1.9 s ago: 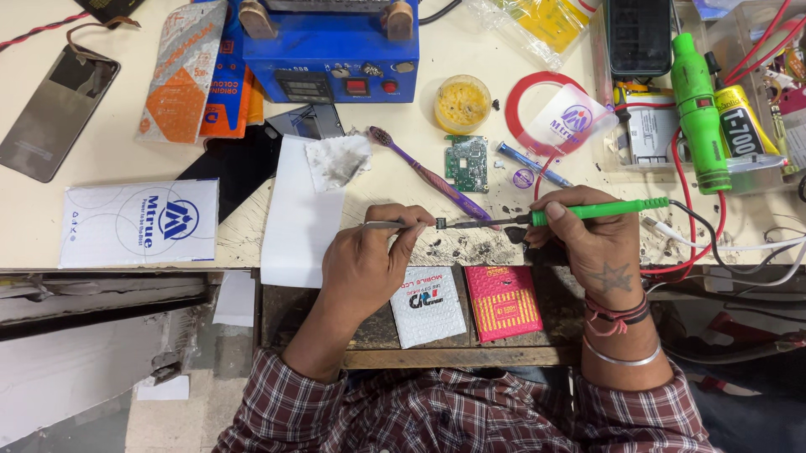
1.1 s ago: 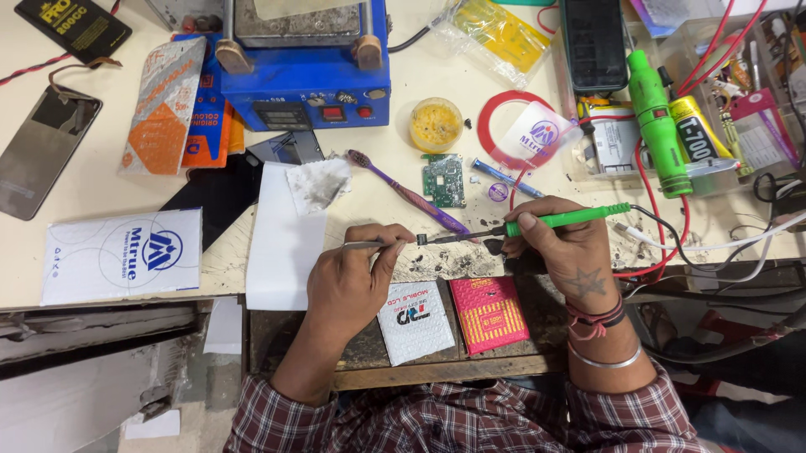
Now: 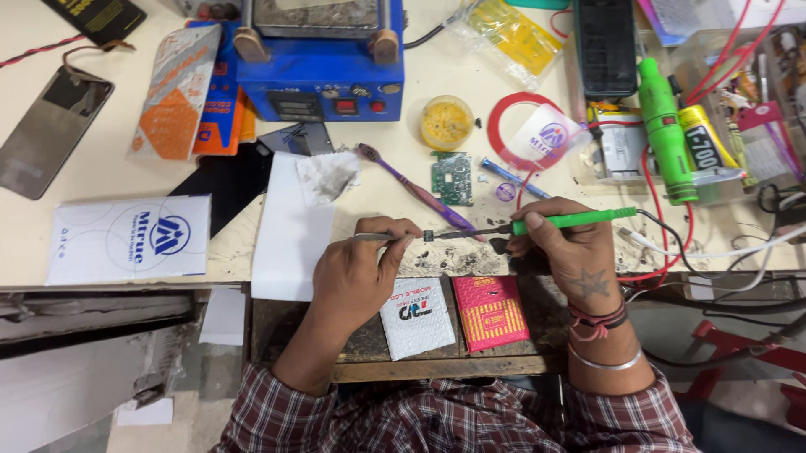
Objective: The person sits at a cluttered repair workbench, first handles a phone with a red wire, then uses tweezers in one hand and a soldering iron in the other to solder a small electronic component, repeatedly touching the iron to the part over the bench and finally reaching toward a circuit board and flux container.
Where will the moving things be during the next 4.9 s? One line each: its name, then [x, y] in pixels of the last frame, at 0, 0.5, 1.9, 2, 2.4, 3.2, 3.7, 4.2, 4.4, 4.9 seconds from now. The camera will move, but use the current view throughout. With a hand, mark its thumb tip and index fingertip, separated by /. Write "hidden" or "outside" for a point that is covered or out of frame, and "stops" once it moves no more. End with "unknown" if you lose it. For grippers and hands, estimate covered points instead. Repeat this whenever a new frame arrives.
green soldering iron: [547, 224] [551, 220] [533, 213] [533, 215] [535, 217] [545, 223] [544, 220] [543, 212] [544, 212] [532, 215]

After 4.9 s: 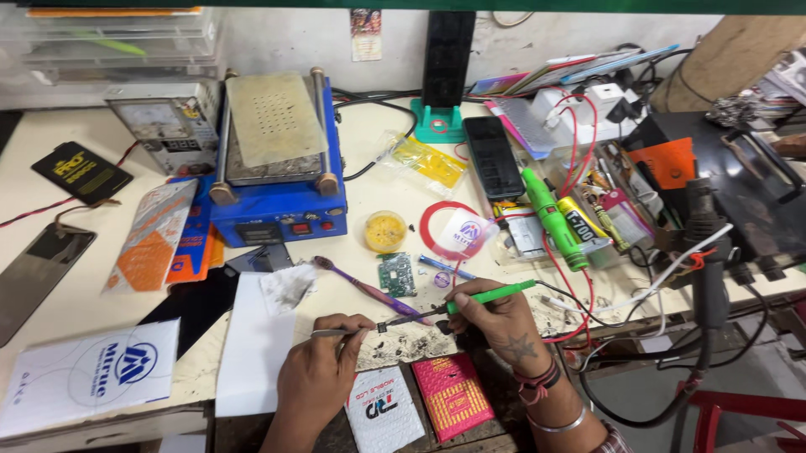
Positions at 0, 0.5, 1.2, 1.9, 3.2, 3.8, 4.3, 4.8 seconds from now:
green soldering iron: [471, 301] [473, 301] [478, 296] [485, 311] [484, 320] [478, 317] stops
metal tweezers: [341, 332] [344, 331] [338, 328] [333, 349] [337, 351] [336, 349] [339, 344] [341, 342]
right hand: [461, 299]/[453, 301] [462, 300]/[453, 300] [468, 295]/[460, 295] [472, 307]/[466, 307] [466, 317]/[461, 315] [466, 315]/[458, 313] stops

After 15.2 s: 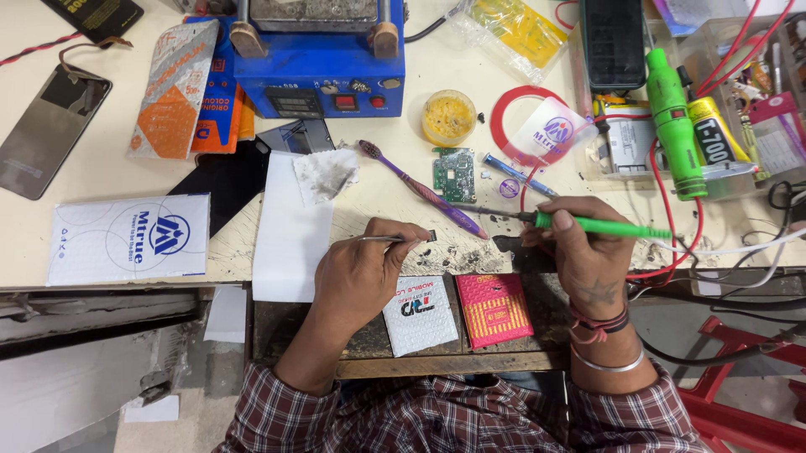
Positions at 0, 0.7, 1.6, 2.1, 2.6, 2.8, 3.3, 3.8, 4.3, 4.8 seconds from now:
green soldering iron: [572, 224] [633, 298] [675, 348] [609, 266] [580, 249] [574, 257] [569, 261] stops
metal tweezers: [385, 239] [391, 236] [391, 240] [396, 239] [393, 253] [382, 257] stops
left hand: [414, 240]/[401, 235] [420, 241]/[416, 231] [417, 241]/[404, 234] [421, 241]/[416, 230] [415, 249]/[403, 241] [413, 256]/[400, 249] stops
right hand: [556, 213]/[547, 207] [616, 302]/[631, 297] [671, 337]/[679, 315] [599, 252]/[589, 245] [565, 233]/[553, 236] [558, 241]/[547, 246] [552, 245]/[542, 250] stops

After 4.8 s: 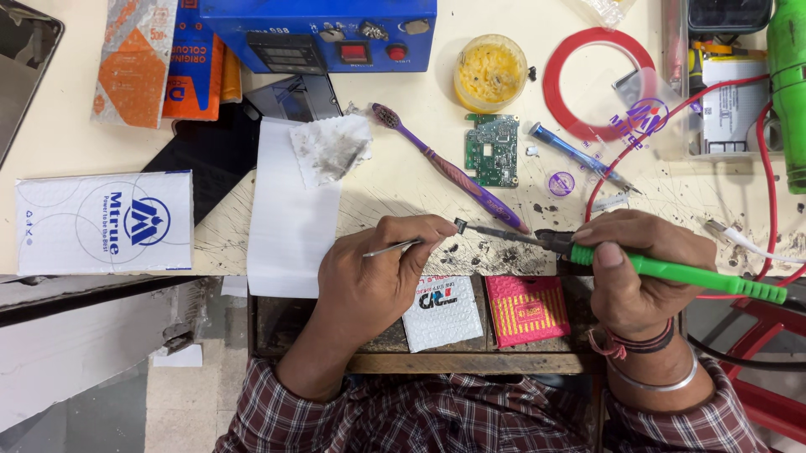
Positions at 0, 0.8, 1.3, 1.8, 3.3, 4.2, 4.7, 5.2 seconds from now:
right hand: [610, 240]/[595, 237] [606, 239]/[590, 235] [601, 238]/[588, 236] [599, 238]/[586, 236] [595, 240]/[583, 237] [596, 237]/[581, 233] [593, 232]/[578, 227] [600, 229]/[586, 227]

